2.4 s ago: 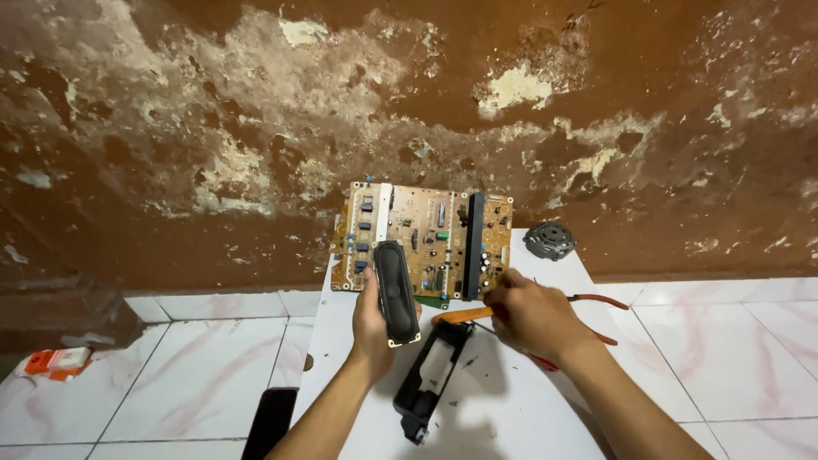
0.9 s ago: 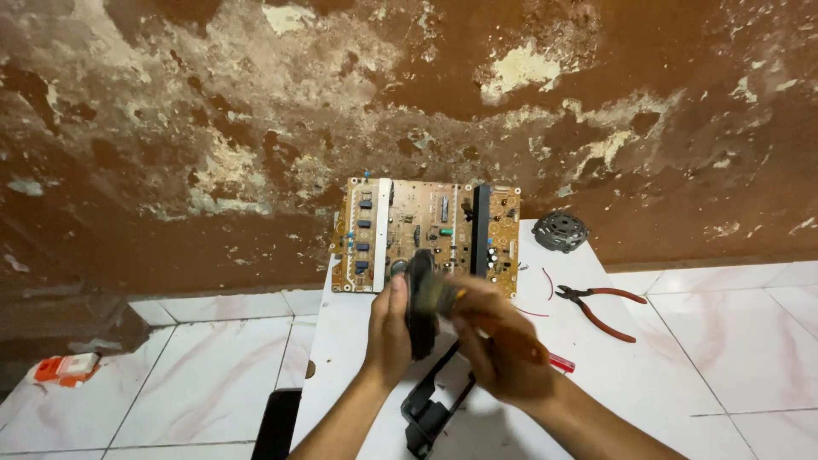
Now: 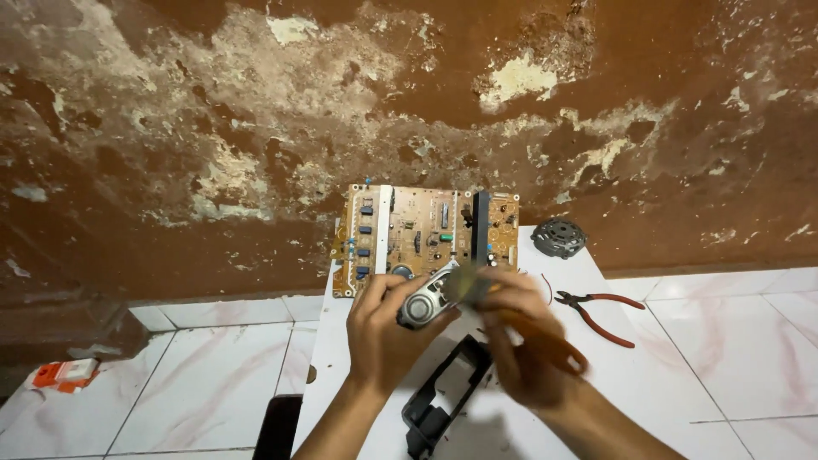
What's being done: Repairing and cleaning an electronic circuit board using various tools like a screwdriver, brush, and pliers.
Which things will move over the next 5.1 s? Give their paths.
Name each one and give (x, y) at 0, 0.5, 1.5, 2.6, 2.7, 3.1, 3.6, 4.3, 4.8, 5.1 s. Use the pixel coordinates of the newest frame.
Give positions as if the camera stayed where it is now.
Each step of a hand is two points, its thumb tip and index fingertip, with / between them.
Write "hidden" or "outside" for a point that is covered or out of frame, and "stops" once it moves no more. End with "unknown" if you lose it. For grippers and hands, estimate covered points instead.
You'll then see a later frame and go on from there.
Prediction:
oblong black and silver speaker: (429, 298) (425, 293) (403, 280) (396, 283) (378, 284) (368, 284) (372, 287) (381, 292) (393, 286) (391, 282)
orange-handled paintbrush: (514, 318) (553, 295) (531, 291) (449, 326) (462, 348) (453, 336) (449, 329) (453, 380) (444, 355) (434, 347)
left hand: (457, 311)/(424, 275) (443, 302)/(417, 275) (424, 288)/(387, 276) (395, 281)/(396, 261) (376, 283)/(371, 257) (352, 275)/(353, 264) (363, 268)/(369, 267) (320, 278)/(382, 253) (351, 273)/(388, 250) (346, 276)/(399, 264)
right hand: (492, 313)/(481, 301) (529, 285)/(526, 276) (502, 285)/(503, 284) (449, 335)/(430, 321) (450, 338)/(436, 330) (450, 332)/(440, 330) (452, 336)/(435, 323) (422, 372)/(401, 358) (441, 345)/(419, 334) (436, 359)/(415, 342)

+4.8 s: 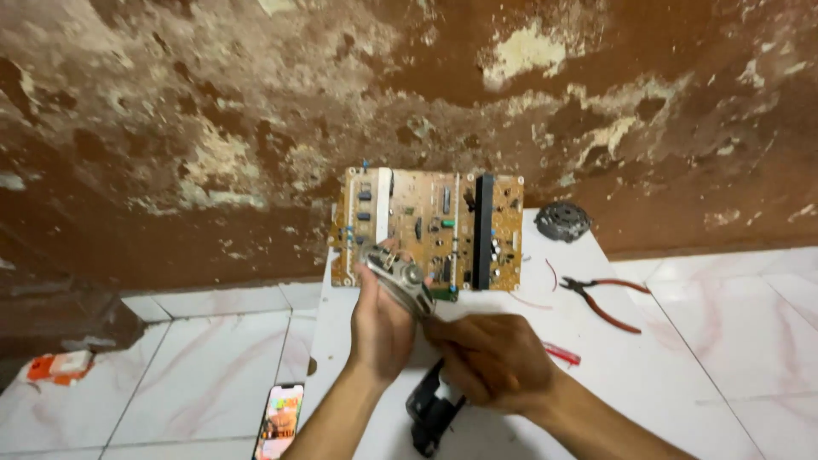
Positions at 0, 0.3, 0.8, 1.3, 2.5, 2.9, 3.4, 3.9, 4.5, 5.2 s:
oblong black and silver speaker: (399, 280) (397, 275) (383, 291) (411, 295) (432, 296) (430, 299) (439, 308) (419, 303) (405, 305) (362, 312)
orange-handled paintbrush: (454, 351) (443, 342) (481, 359) (465, 346) (482, 318) (484, 287) (447, 259) (513, 255) (478, 338) (634, 311)
left hand: (355, 267)/(393, 242) (350, 270)/(405, 257) (337, 274)/(382, 250) (378, 278)/(429, 267) (410, 295)/(427, 321) (404, 284)/(428, 320) (408, 280)/(448, 319) (389, 289)/(407, 294) (366, 283)/(416, 271) (315, 299)/(373, 281)
right hand: (451, 341)/(428, 330) (445, 355)/(424, 338) (457, 350)/(438, 342) (457, 336)/(451, 334) (471, 308)/(461, 297) (477, 287)/(465, 297) (435, 237)/(410, 254) (493, 248)/(484, 264) (463, 323)/(461, 329) (610, 297)/(607, 296)

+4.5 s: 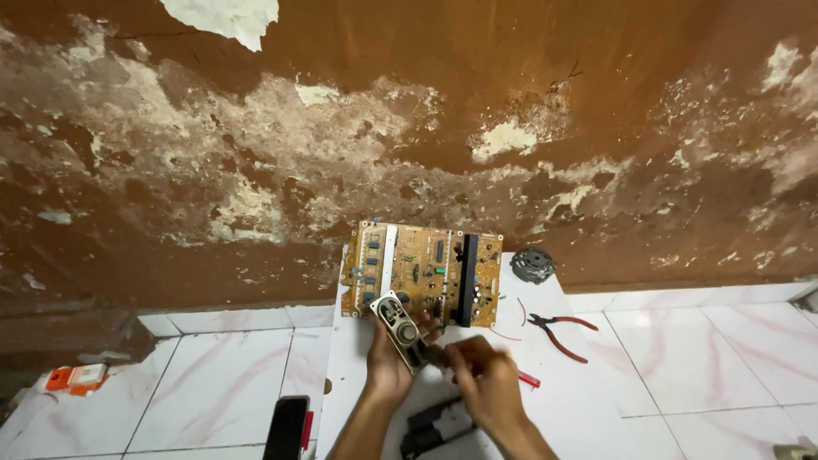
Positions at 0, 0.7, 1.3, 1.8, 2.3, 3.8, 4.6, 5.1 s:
oblong black and silver speaker: (403, 332) (374, 344) (395, 426) (447, 418) (483, 427) (438, 379) (442, 370) (445, 370)
orange-handled paintbrush: (460, 363) (575, 347) (575, 395) (581, 413) stops
black plastic speaker housing: (441, 425) (441, 425) (441, 425) (441, 425) outside (439, 365) (450, 331) (454, 330)
left hand: (371, 314)/(412, 304) (339, 333)/(383, 318) (365, 422)/(387, 386) (435, 435)/(416, 399) (431, 459)/(415, 407) (414, 393)/(401, 356) (293, 417)/(266, 409) unknown
right hand: (449, 352)/(448, 357) (557, 338)/(556, 335) (554, 404)/(570, 391) (466, 457)/(471, 401) (493, 459)/(498, 415) (444, 399)/(443, 355) (441, 388)/(448, 345) (444, 387)/(450, 345)

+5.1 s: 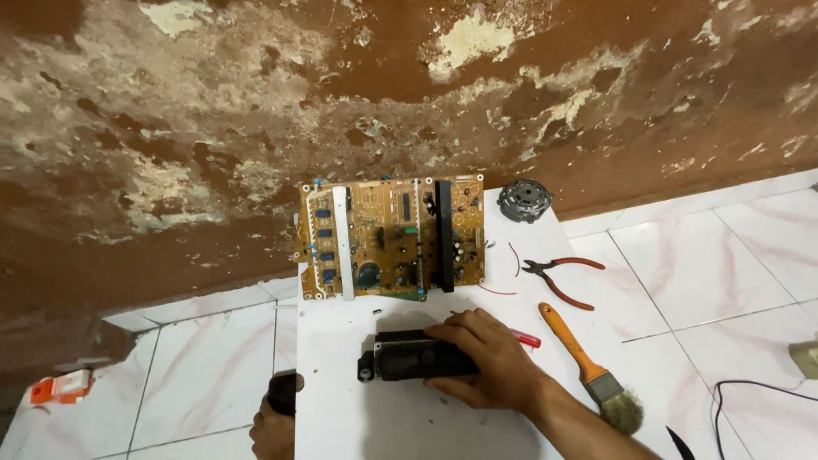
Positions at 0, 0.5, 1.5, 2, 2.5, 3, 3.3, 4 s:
oblong black and silver speaker: (427, 359) (425, 361) (420, 384) (421, 387) (418, 381) stops
black plastic speaker housing: (414, 350) (415, 364) (387, 418) (390, 421) (411, 406) (415, 415) (408, 417) (407, 413)
right hand: (428, 379)/(429, 329) (425, 385)/(428, 333) (426, 406)/(423, 355) (428, 411)/(427, 358) (431, 399)/(421, 352) (433, 397)/(425, 351) (433, 398)/(428, 349) (435, 395)/(432, 346)

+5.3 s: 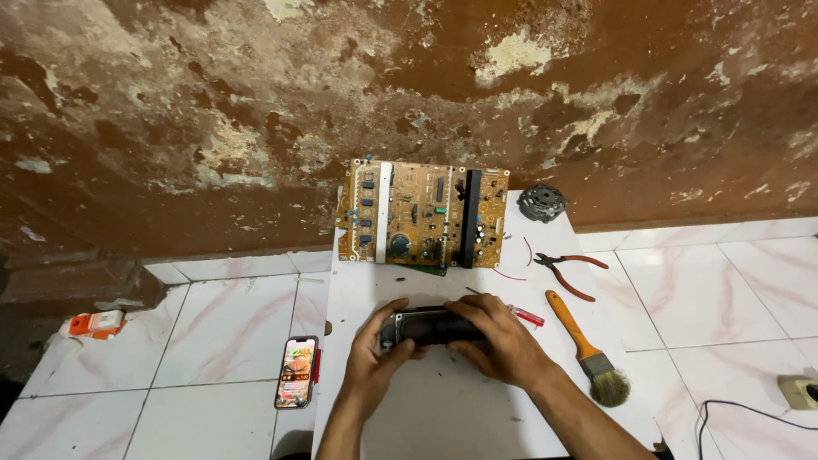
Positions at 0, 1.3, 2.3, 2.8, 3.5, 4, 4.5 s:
oblong black and silver speaker: (441, 328) (436, 320) (444, 325) (512, 338) (452, 321) (467, 318) (437, 329)
black plastic speaker housing: (432, 323) (432, 315) (434, 326) (435, 327) (420, 328) (420, 324) (406, 333)
left hand: (416, 339)/(410, 301) (413, 342)/(402, 306) (420, 356)/(401, 308) (422, 352)/(401, 306) (423, 352)/(404, 307) (423, 348)/(403, 310) (426, 355)/(408, 310)
right hand: (450, 345)/(450, 303) (464, 337)/(471, 288) (468, 345)/(472, 303) (501, 283)/(480, 304) (426, 328)/(430, 264) (471, 309)/(484, 278) (430, 356)/(412, 306)

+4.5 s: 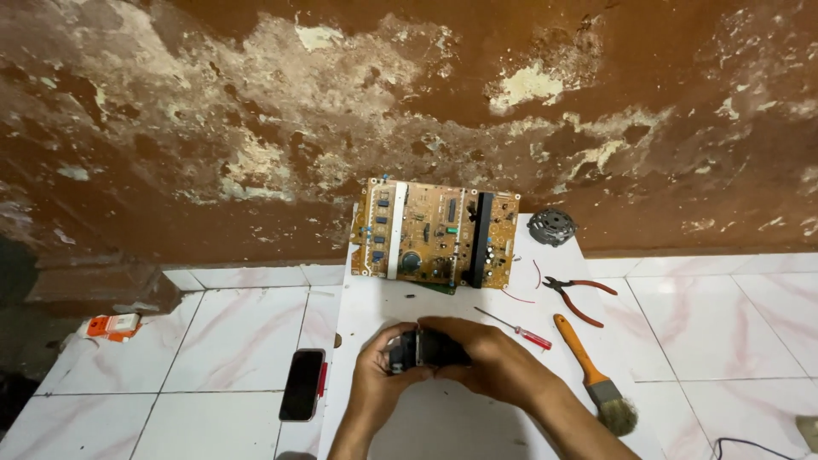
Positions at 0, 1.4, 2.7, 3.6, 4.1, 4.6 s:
oblong black and silver speaker: (446, 348) (438, 341) (429, 338) (429, 312) (437, 289) (435, 299)
black plastic speaker housing: (415, 350) (433, 346) (426, 333) (418, 318) (433, 288) (433, 294)
left hand: (434, 374)/(418, 328) (431, 364)/(410, 326) (422, 356)/(411, 332) (419, 365)/(424, 355) (439, 310)/(424, 262) (441, 315)/(425, 273)
right hand: (438, 374)/(422, 323) (462, 356)/(450, 309) (471, 316)/(467, 314) (441, 284)/(439, 279) (450, 276)/(445, 268) (448, 284)/(446, 275)

